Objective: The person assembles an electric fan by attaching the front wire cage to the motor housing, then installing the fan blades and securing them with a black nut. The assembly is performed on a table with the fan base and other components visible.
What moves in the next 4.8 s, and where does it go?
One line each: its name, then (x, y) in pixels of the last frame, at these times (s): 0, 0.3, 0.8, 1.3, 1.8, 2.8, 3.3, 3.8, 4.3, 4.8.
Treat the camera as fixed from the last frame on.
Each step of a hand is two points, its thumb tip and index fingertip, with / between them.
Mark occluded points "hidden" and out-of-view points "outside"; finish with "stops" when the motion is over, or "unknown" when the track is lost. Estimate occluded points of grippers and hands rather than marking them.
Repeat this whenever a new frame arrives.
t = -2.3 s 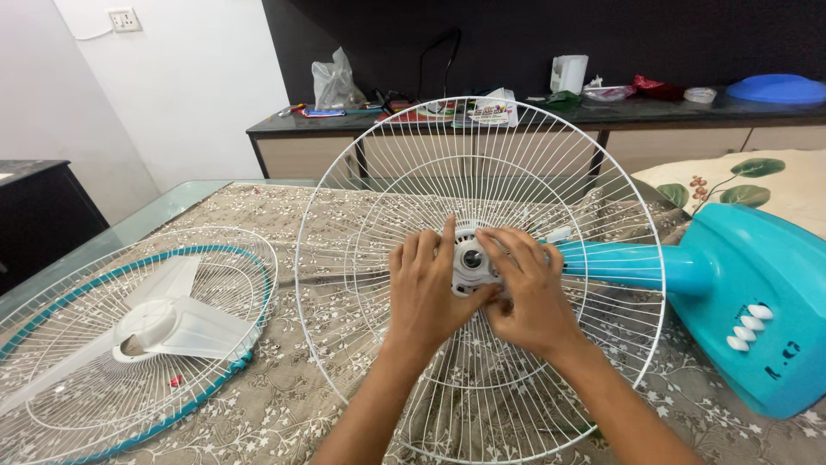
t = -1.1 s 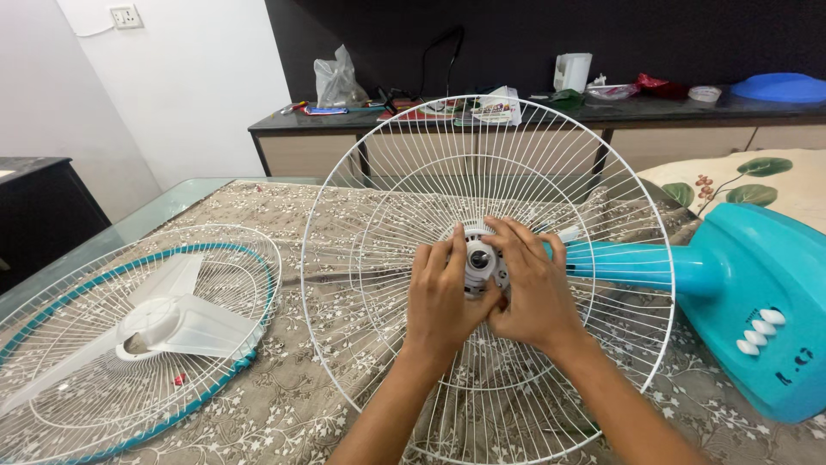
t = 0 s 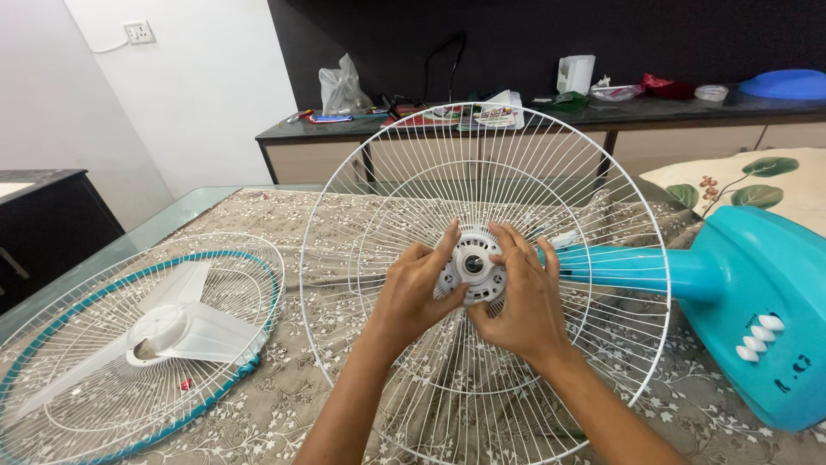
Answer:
left hand: (468, 286)/(456, 221) (461, 282)/(458, 227) (459, 276)/(461, 229) (462, 282)/(467, 246) (448, 269)/(445, 234) (320, 221)/(338, 237) stops
right hand: (475, 303)/(497, 229) (473, 306)/(496, 247) (473, 308)/(495, 251) (472, 296)/(489, 255) (463, 286)/(481, 244) (454, 284)/(453, 258) (445, 275)/(457, 253) (445, 249)/(468, 245) (450, 279)/(470, 243) (474, 287)/(442, 252)

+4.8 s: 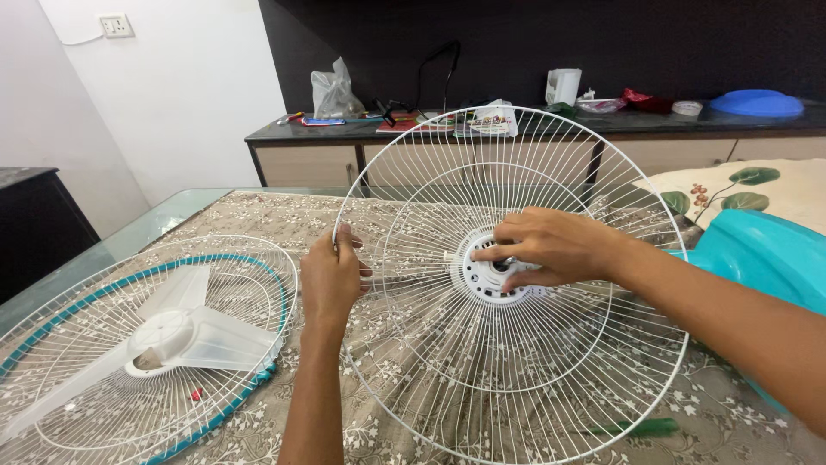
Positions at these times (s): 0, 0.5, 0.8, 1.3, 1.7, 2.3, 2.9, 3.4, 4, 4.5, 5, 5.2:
right hand: (501, 293)/(468, 258) (502, 293)/(476, 261) (501, 292)/(479, 268) (501, 292)/(483, 263) (487, 290)/(484, 255) (476, 284)/(486, 250) (512, 293)/(485, 250) (516, 290)/(473, 279) (518, 283)/(477, 275) (516, 283)/(481, 266) (518, 291)/(495, 251) (595, 306)/(608, 264)

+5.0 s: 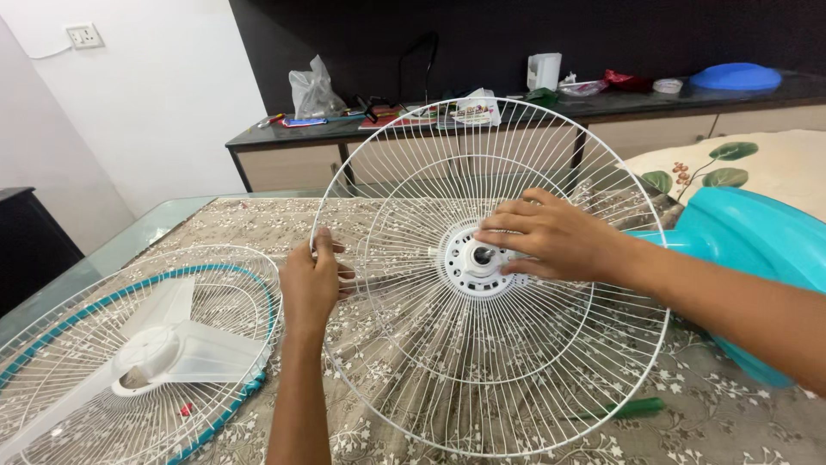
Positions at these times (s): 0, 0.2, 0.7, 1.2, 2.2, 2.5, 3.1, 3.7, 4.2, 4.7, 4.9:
translucent white three-blade fan propeller: (152, 351) (152, 351) (152, 351) (152, 351) (123, 359) (118, 356) (146, 190) (503, 235) (632, 322) (572, 277) (523, 267)
left hand: (324, 230)/(341, 250) (329, 232)/(341, 252) (336, 258)/(318, 265) (322, 341)/(322, 334) (250, 343)/(232, 348) (208, 340)/(203, 340) (268, 329)/(236, 293) (425, 357)/(440, 331) (481, 385)/(497, 354) (449, 347)/(457, 313) (412, 332)/(421, 302)
right hand: (503, 280)/(477, 242) (579, 290)/(590, 247) (627, 341)/(645, 293) (620, 353)/(635, 299) unknown

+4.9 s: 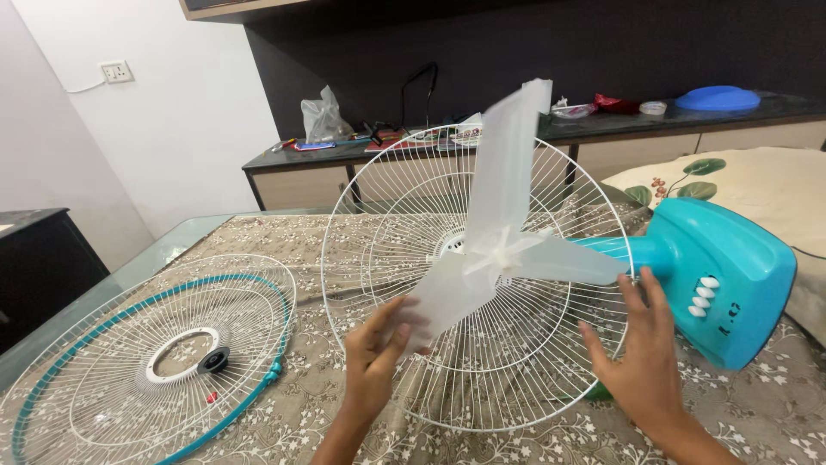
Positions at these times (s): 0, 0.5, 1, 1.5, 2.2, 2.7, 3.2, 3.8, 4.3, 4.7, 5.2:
translucent white three-blade fan propeller: (493, 262) (492, 260) (505, 263) (604, 196) (495, 231) (492, 244) (484, 252) (483, 257) stops
left hand: (406, 323)/(414, 298) (404, 323)/(405, 295) (406, 316)/(395, 285) (394, 316)/(397, 296) (407, 320)/(396, 291) (341, 310)/(367, 290) (348, 313)/(352, 305) (356, 312)/(351, 295) (376, 315)/(370, 317) (373, 313)/(359, 297) (378, 319)/(357, 294)
right hand: (584, 330)/(624, 277) (602, 315)/(621, 273) (610, 321)/(620, 294) (704, 290)/(707, 267) (593, 328)/(587, 306) (602, 342)/(584, 309) (576, 344)/(565, 320) (576, 346)/(556, 320) (587, 337)/(566, 306) (564, 337)/(575, 311) (566, 340)/(572, 317)

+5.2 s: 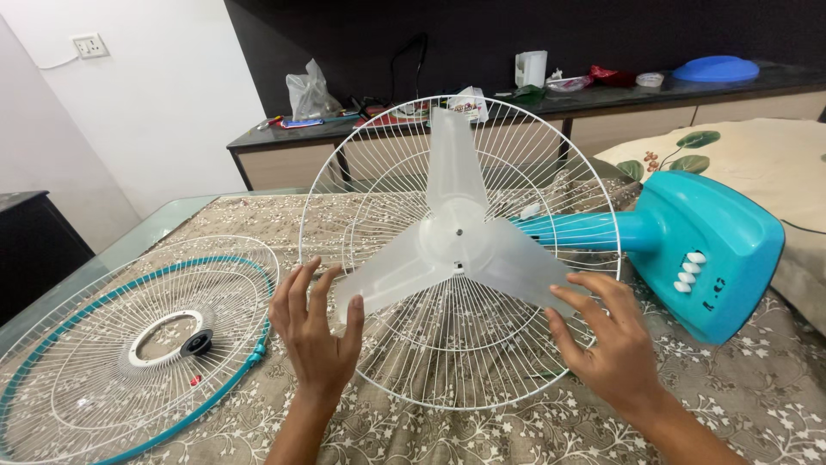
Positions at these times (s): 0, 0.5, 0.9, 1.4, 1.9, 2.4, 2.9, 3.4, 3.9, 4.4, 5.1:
left hand: (357, 297)/(335, 272) (360, 297)/(339, 272) (362, 298)/(340, 271) (363, 298)/(342, 271) (380, 307)/(360, 274) (388, 311)/(368, 277) stops
right hand: (549, 315)/(556, 292) (538, 319)/(545, 283) (539, 318)/(548, 279) (541, 317)/(552, 272) (542, 313)/(570, 256) (551, 307)/(569, 283) (547, 312)/(563, 272) (546, 315)/(562, 266) (555, 308)/(559, 296) (549, 314)/(558, 273) (558, 310)/(563, 298)

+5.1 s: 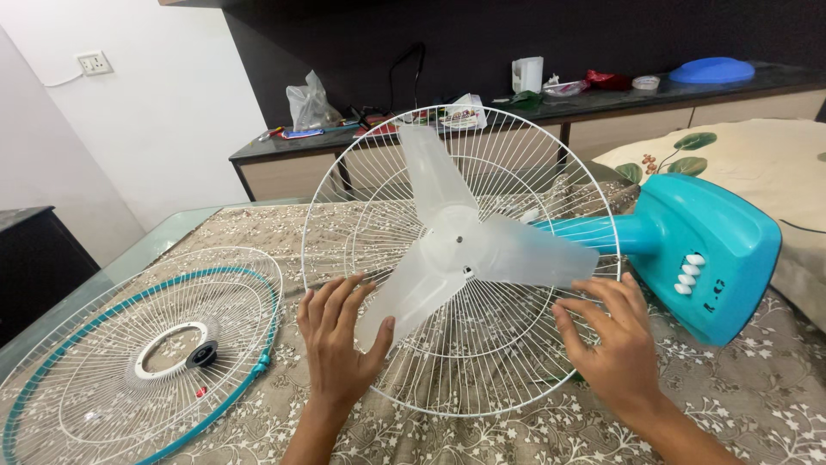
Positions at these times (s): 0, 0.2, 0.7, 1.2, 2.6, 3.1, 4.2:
left hand: (389, 318)/(371, 287) (404, 319)/(390, 287) (473, 267)/(455, 233) (473, 243)/(464, 235) (470, 245)/(465, 238) (479, 268)/(457, 239) (451, 292)/(458, 240)
right hand: (556, 315)/(561, 303) (553, 317)/(555, 282) (554, 323)/(554, 293) (567, 319)/(566, 292) (529, 367)/(531, 333) (477, 437)/(468, 380) (504, 373)/(504, 325)

